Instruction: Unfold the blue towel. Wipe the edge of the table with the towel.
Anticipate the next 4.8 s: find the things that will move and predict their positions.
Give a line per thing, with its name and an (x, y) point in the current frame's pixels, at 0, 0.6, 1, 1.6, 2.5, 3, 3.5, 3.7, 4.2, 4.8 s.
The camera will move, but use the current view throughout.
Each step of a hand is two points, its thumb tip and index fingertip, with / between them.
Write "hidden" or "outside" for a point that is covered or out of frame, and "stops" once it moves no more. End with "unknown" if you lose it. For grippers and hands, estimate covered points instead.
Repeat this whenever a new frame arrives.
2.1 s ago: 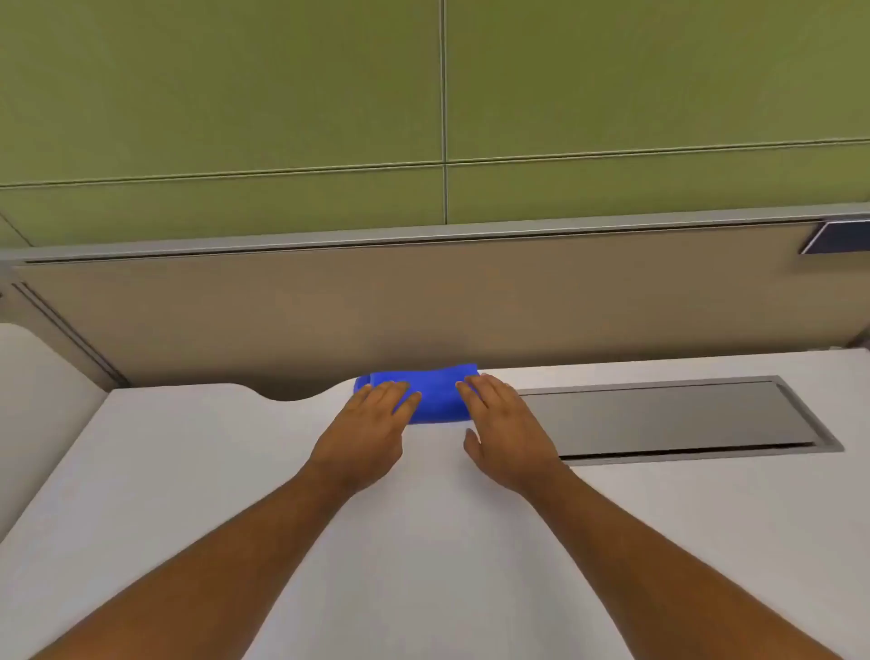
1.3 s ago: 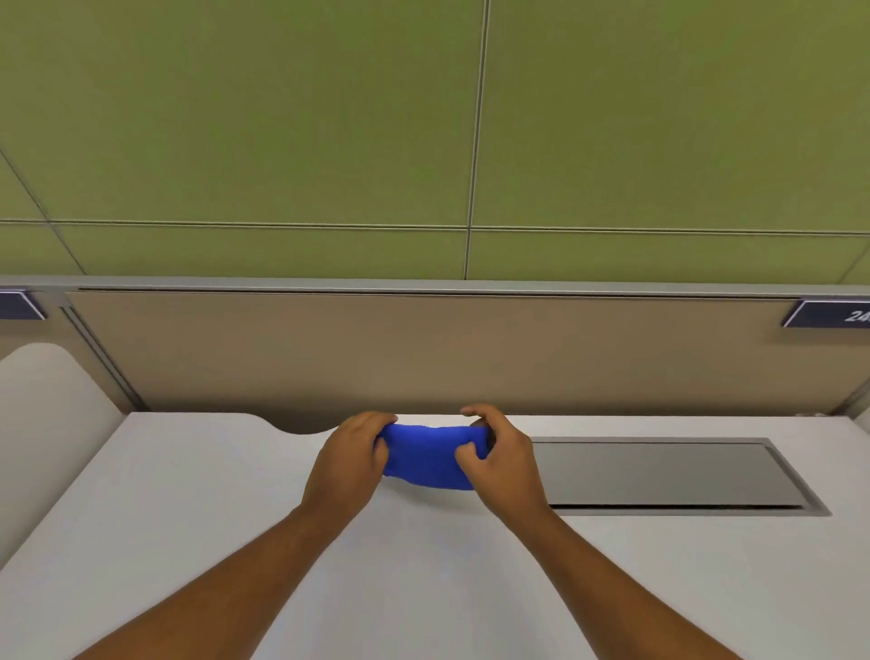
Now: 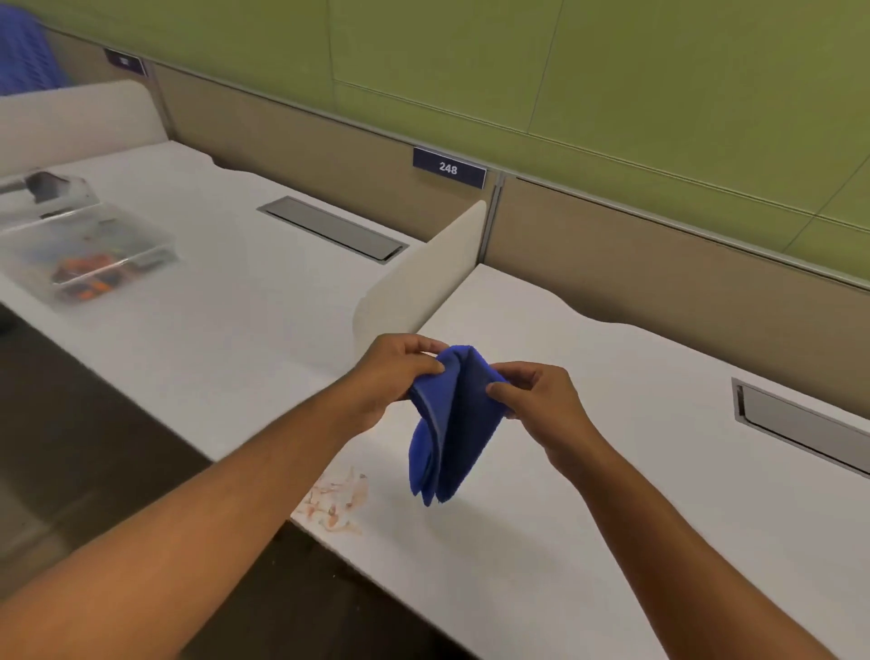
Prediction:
blue towel: (453, 419) (393, 385) (369, 434) (378, 489) (383, 463) (373, 459) (351, 490) (359, 485) (374, 489) (337, 512)
left hand: (435, 368)/(447, 358) (349, 334)/(371, 333) (326, 476)/(346, 474) (335, 588)/(356, 549) (400, 570)/(343, 575) (411, 567)/(336, 589) (435, 552)/(352, 590) (428, 552)/(346, 592) (430, 548)/(349, 588) (430, 549)/(350, 577)
right hand: (492, 391)/(476, 377) (450, 347)/(437, 339) (425, 465)/(417, 459) (439, 550)/(426, 546) (347, 472)/(345, 435) (339, 474)/(329, 436) (363, 520)/(332, 499) (340, 508)/(326, 451) (361, 511)/(336, 491) (329, 538)/(298, 516)

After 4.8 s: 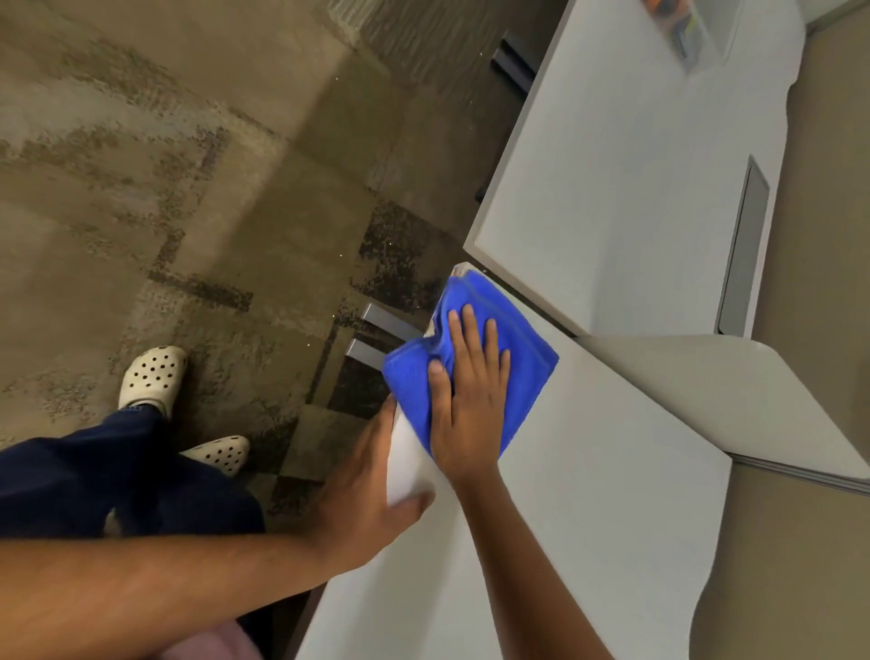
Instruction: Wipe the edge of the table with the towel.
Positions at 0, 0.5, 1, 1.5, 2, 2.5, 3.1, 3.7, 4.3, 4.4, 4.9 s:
blue towel: (470, 362) (493, 314) (503, 444) (486, 329) (478, 383) (481, 327) (483, 415) (486, 332) (498, 333) (487, 343) (555, 389)
left hand: (436, 488)/(397, 390) (441, 489)/(389, 390) (435, 508)/(382, 417) (438, 524)/(380, 413) (442, 531)/(400, 419) (449, 531)/(387, 414) (442, 540)/(391, 425) (427, 546)/(369, 432) (430, 543)/(373, 428) (427, 541)/(371, 428) (424, 537)/(365, 438)
right hand: (439, 358)/(459, 313) (459, 288)/(486, 261) (466, 435)/(509, 395) (427, 317)/(456, 272) (429, 388)/(443, 340) (440, 307)/(460, 264) (443, 414)/(472, 365) (440, 310)/(477, 273) (461, 298)/(502, 276) (452, 315)/(487, 283) (535, 364)/(569, 345)

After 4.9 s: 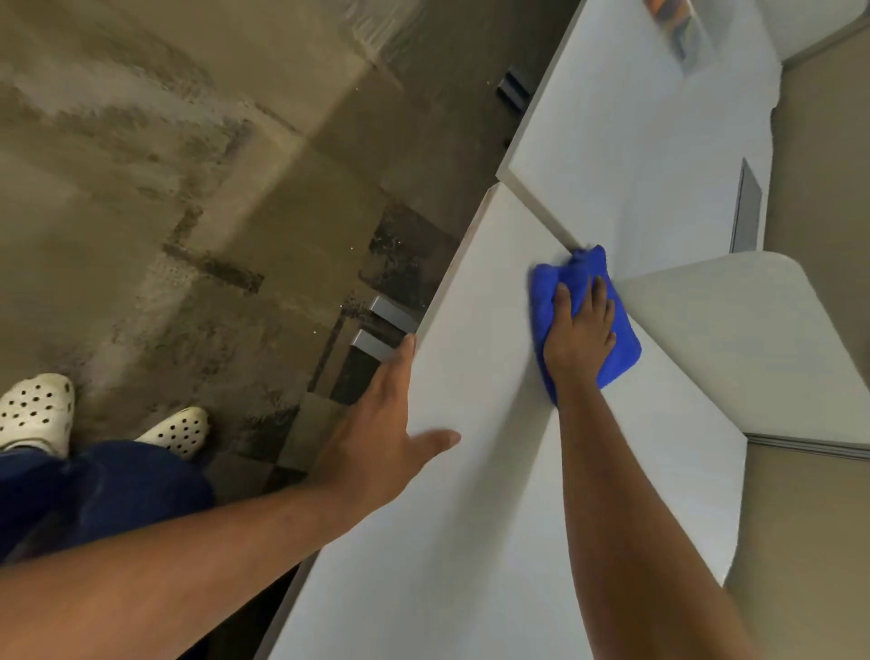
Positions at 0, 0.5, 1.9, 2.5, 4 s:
blue towel: (582, 321) (488, 210) (455, 265) (477, 273) (542, 248)
left hand: (462, 430)/(404, 328) (462, 428)/(408, 332) (456, 425)/(411, 372) stops
right hand: (564, 291)/(594, 280) (471, 168)/(474, 191) (436, 272)/(434, 266) (450, 277)/(468, 233) (526, 212)/(533, 228)

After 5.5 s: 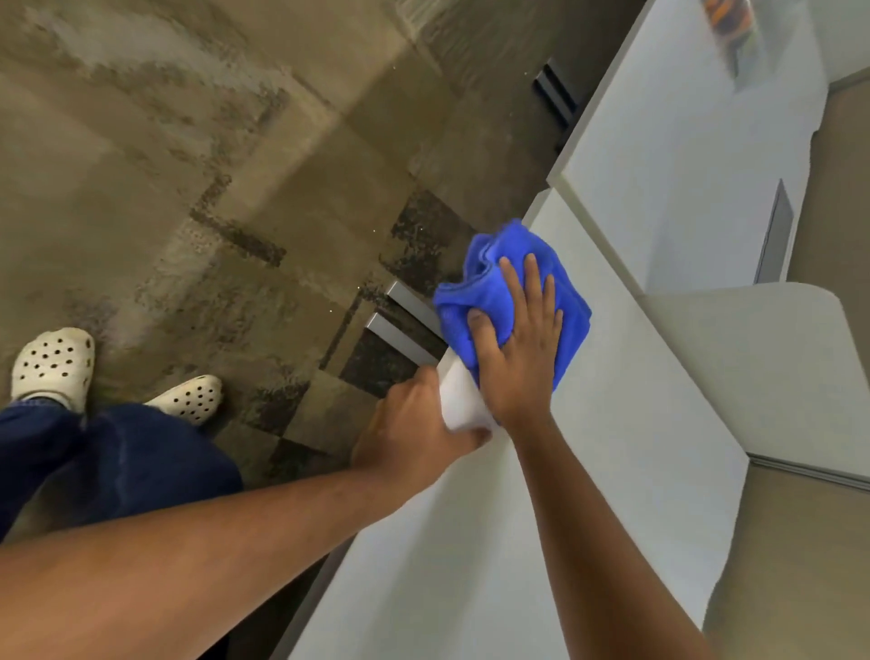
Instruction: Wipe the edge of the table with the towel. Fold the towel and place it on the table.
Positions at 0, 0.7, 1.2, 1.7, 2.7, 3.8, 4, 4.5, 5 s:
blue towel: (514, 302) (592, 328) (584, 291) (575, 370) (549, 244) (540, 405) (533, 408) (500, 391) (540, 408)
left hand: (494, 430)/(444, 391) (494, 436)/(445, 390) (493, 434)/(442, 391) (493, 440)/(447, 388) (491, 433)/(446, 378) (528, 393)/(527, 386) (568, 414)/(566, 415) (573, 408)/(560, 428) (610, 399)/(608, 395)
right hand: (480, 306)/(506, 262) (572, 313)/(609, 288) (563, 283)/(595, 254) (546, 367)/(581, 327) (507, 241)/(519, 200) (541, 419)/(560, 397) (507, 464)/(530, 466) (500, 494)/(531, 480) (615, 511)/(628, 487)

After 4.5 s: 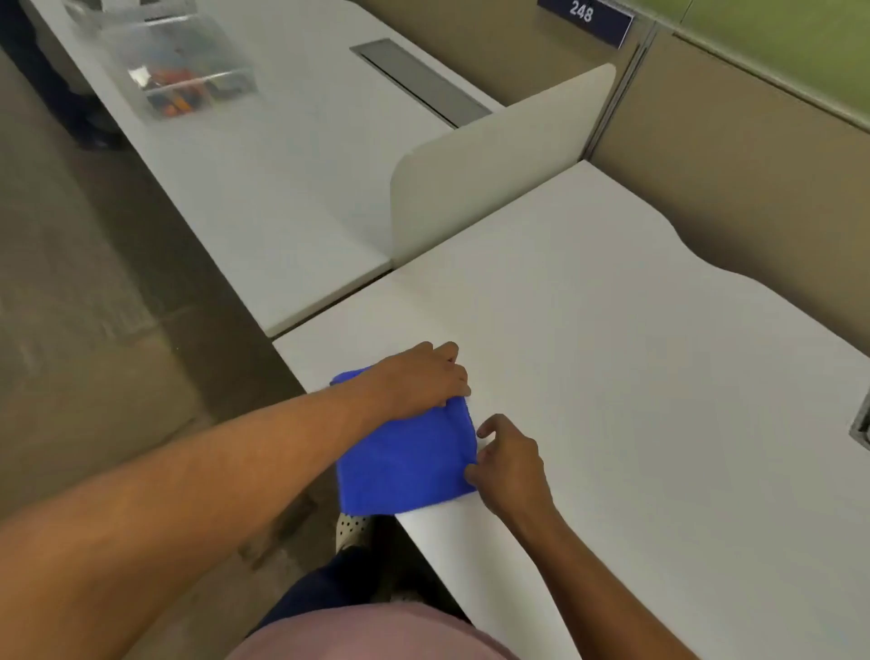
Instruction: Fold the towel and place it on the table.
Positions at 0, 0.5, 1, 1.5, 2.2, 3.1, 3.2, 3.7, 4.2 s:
blue towel: (405, 446) (431, 412) (514, 277) (477, 351) (491, 349) (598, 377) (632, 388) (824, 319) (814, 326)
left hand: (441, 384)/(458, 391) (448, 343)/(449, 337) (460, 264)/(472, 250) (422, 359)/(439, 352) (462, 317)/(468, 317) (564, 331)/(596, 332) (593, 338)/(622, 343) (762, 279)/(789, 290) (745, 322)/(770, 312)
right hand: (478, 476)/(478, 444) (523, 384)/(516, 357) (573, 319)/(570, 300) (502, 423)/(504, 392) (534, 385)/(533, 359) (661, 404)/(637, 378) (697, 417)/(675, 389) outside/(868, 329) (835, 375)/(833, 363)

